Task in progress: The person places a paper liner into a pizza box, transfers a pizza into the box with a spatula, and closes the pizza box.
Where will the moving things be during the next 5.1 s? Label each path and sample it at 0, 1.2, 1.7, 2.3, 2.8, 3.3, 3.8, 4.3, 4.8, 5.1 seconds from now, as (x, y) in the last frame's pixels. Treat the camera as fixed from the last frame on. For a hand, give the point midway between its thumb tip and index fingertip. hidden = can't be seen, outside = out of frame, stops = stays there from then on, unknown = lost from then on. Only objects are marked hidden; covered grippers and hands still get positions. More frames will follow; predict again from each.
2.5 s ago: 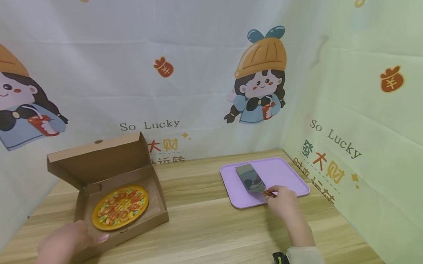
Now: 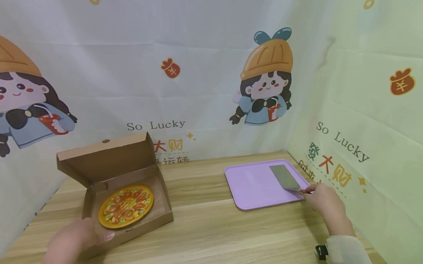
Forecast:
cardboard pizza box: (123, 196) (132, 196) (141, 195) (149, 194) (157, 194) (167, 193) (179, 191) (185, 191) stops
left hand: (108, 228) (118, 226) (126, 224) (134, 224) (141, 222) (149, 222) (160, 221) (166, 219) stops
right hand: (292, 187) (294, 185) (283, 183) (256, 190) (241, 195) (222, 201) (212, 207) (218, 212) stops

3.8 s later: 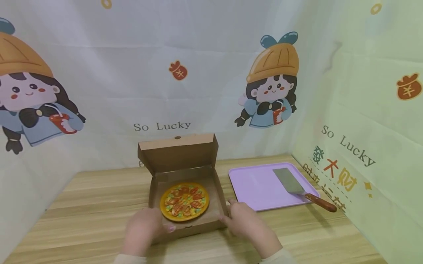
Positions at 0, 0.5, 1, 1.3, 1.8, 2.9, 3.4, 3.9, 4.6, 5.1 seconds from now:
cardboard pizza box: (184, 191) (190, 191) (191, 191) (191, 191) (193, 191) (194, 190) (193, 190) (193, 190) (195, 198) (195, 201)
left hand: (166, 221) (171, 219) (172, 218) (171, 219) (173, 219) (150, 149) (151, 144) (151, 147) (155, 171) (169, 190)
right hand: (216, 208) (222, 213) (223, 212) (222, 212) (224, 213) (224, 142) (221, 140) (224, 142) (225, 163) (221, 186)

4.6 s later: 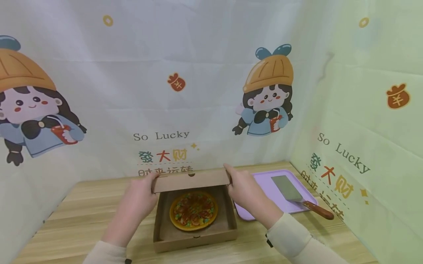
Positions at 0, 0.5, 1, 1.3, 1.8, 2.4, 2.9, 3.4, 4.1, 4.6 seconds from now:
left hand: (154, 180) (167, 199) (169, 213) (170, 218) (172, 219) (177, 224) (178, 227) stops
right hand: (223, 170) (220, 193) (219, 206) (220, 209) (219, 212) (215, 217) (215, 220) stops

